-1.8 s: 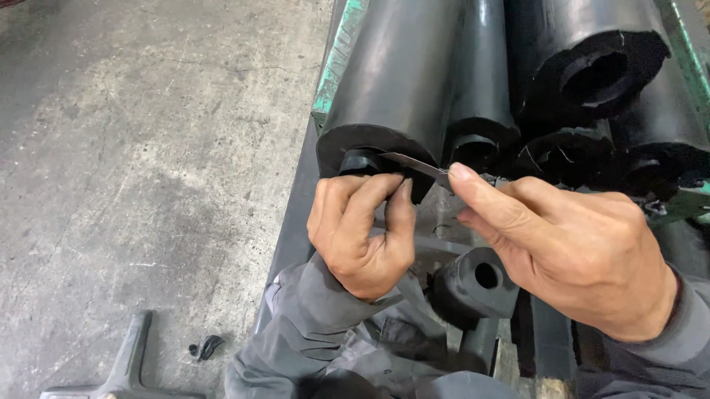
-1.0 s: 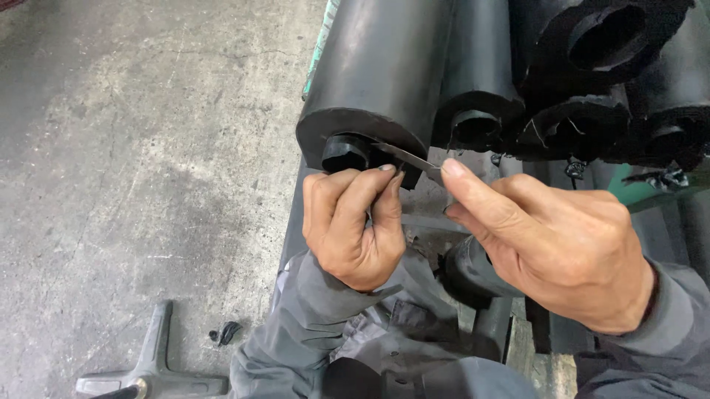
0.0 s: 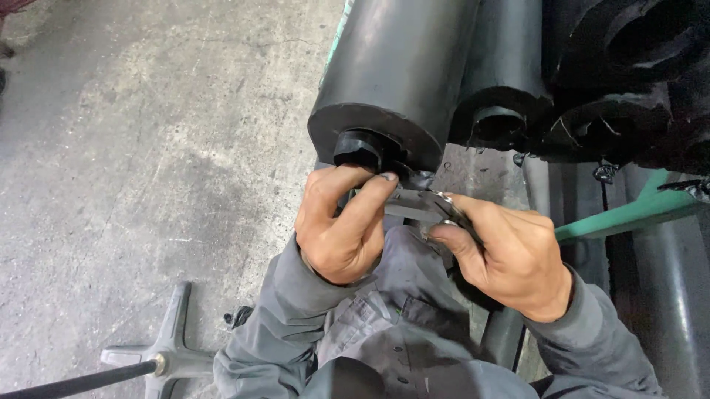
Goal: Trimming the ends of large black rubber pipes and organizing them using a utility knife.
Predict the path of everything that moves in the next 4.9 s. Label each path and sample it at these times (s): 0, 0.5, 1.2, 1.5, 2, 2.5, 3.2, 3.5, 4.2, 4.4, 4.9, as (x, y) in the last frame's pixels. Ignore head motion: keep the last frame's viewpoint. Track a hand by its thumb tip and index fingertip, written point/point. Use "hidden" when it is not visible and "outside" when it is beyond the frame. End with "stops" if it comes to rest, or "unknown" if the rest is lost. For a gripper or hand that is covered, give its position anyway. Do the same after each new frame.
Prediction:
metal utility knife: (433, 206) (430, 204) (443, 206) (460, 190) (415, 157) (392, 141) (380, 140) (385, 141) (442, 192) (539, 186) (599, 208)
curled black rubber trimming: (359, 149) (356, 153) (359, 151) (352, 153) (348, 149) (354, 151) (350, 168) (352, 173) (334, 196) (352, 236) hidden
left hand: (373, 195)/(388, 175) (366, 201)/(385, 184) (392, 207)/(369, 195) (346, 154)/(325, 138) (327, 149)/(316, 134) (333, 148)/(321, 141) (330, 162)/(320, 156) (332, 163)/(324, 160) (310, 187)/(308, 177) (333, 229)/(327, 218) (399, 235)/(367, 205)
right hand: (430, 233)/(450, 199) (413, 218)/(431, 201) (434, 230)/(460, 193) (444, 216)/(485, 186) (430, 190)/(423, 153) (436, 186)/(390, 142) (456, 182)/(389, 143) (470, 200)/(402, 148) (541, 202)/(477, 167) (622, 237)/(563, 205) (608, 232)/(644, 175)

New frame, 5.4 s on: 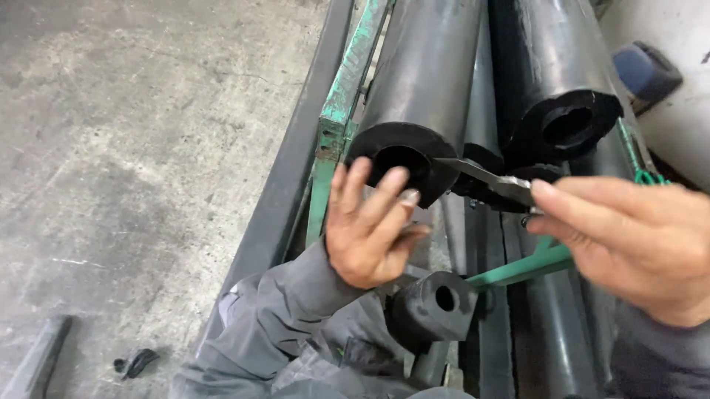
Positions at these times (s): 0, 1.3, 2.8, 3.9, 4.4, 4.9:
metal utility knife: (515, 188) (451, 127) (478, 159) (475, 171) (478, 178) (508, 222)
left hand: (422, 220)/(414, 189) (389, 164)/(394, 151) (401, 172)/(416, 161) (418, 163)/(433, 152) (411, 167)/(425, 157) (391, 199)/(401, 196)
right hand: (533, 215)/(544, 178) (488, 148)/(456, 117) (526, 200)/(495, 160) (510, 219)/(496, 169) (510, 231)/(500, 183) (524, 263)/(530, 218)

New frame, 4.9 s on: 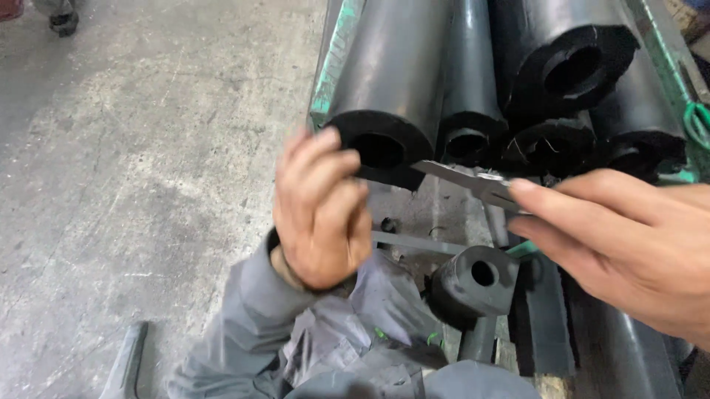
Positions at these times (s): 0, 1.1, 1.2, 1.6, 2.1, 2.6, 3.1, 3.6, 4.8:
metal utility knife: (494, 190) (523, 215) (514, 223) (476, 241) (378, 167) (369, 160) (362, 166) (360, 246) (406, 288)
left hand: (358, 186)/(364, 182) (329, 169)/(308, 142) (332, 167)/(321, 147) (332, 126)/(322, 126) (289, 109)/(305, 89) (318, 105)/(320, 110) (309, 116)/(308, 123) (294, 173)/(300, 155) (399, 198)/(399, 186)
right hand: (518, 232)/(515, 183) (527, 231)/(532, 196) (520, 239)/(523, 208) (474, 256)/(490, 226) (375, 190)/(392, 168) (368, 185)/(381, 164) (363, 189)/(375, 165) (370, 265)/(373, 238) (412, 303)/(411, 282)

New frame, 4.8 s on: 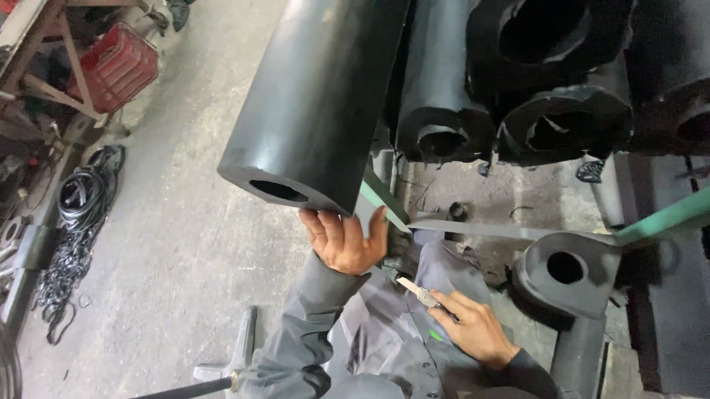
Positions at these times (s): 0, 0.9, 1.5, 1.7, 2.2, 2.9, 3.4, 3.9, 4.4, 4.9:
metal utility knife: (427, 298) (435, 304) (437, 296) (448, 290) (483, 297) (459, 310) (275, 210) (347, 150) (387, 217) (376, 197)
large black rubber pipe: (322, 94) (307, 100) (301, 88) (275, 94) (319, 74) outside outside outside outside outside
left hand: (382, 210)/(345, 210) (346, 142)/(279, 189) (349, 188)/(294, 190) (318, 193)/(212, 133) (342, 164)/(282, 123) (259, 115)/(219, 74) (81, 22)/outside outside outside outside
right hand: (433, 315)/(433, 292) (438, 317)/(442, 295) (427, 303)/(434, 281) (449, 306)/(451, 288) (472, 311)/(467, 294) (439, 307)/(441, 336) (296, 133)/(276, 173) (366, 107)/(337, 140) (391, 184)/(363, 204) (375, 165)/(356, 186)

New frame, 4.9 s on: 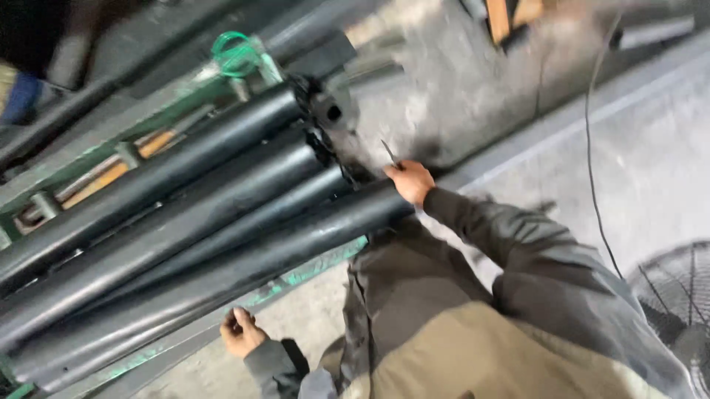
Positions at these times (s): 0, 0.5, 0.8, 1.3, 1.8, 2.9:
metal utility knife: (396, 162) (415, 151) (429, 143) (435, 159) (434, 165) (457, 185)
large black rubber pipe: (222, 283) (220, 282) (225, 271) (255, 268) (257, 275) (309, 251)
left hand: (238, 310)/(234, 311) (196, 283)/(175, 293) (151, 297)/(129, 307) outside unknown
right hand: (387, 168)/(395, 176) (416, 162)/(424, 160) (415, 150)/(427, 152) (419, 165)/(438, 171) (413, 170)/(440, 176) (438, 184)/(451, 191)

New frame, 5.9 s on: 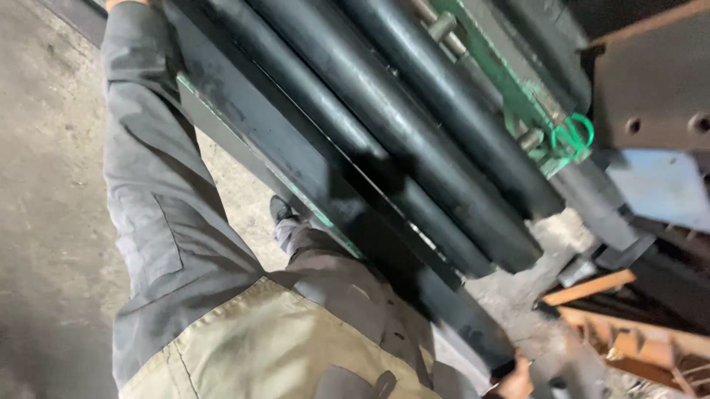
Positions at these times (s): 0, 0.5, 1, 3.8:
metal utility knife: (496, 387) (529, 351) (575, 302) (244, 2)
large black rubber pipe: (322, 183) (327, 189) (335, 199) (335, 199)

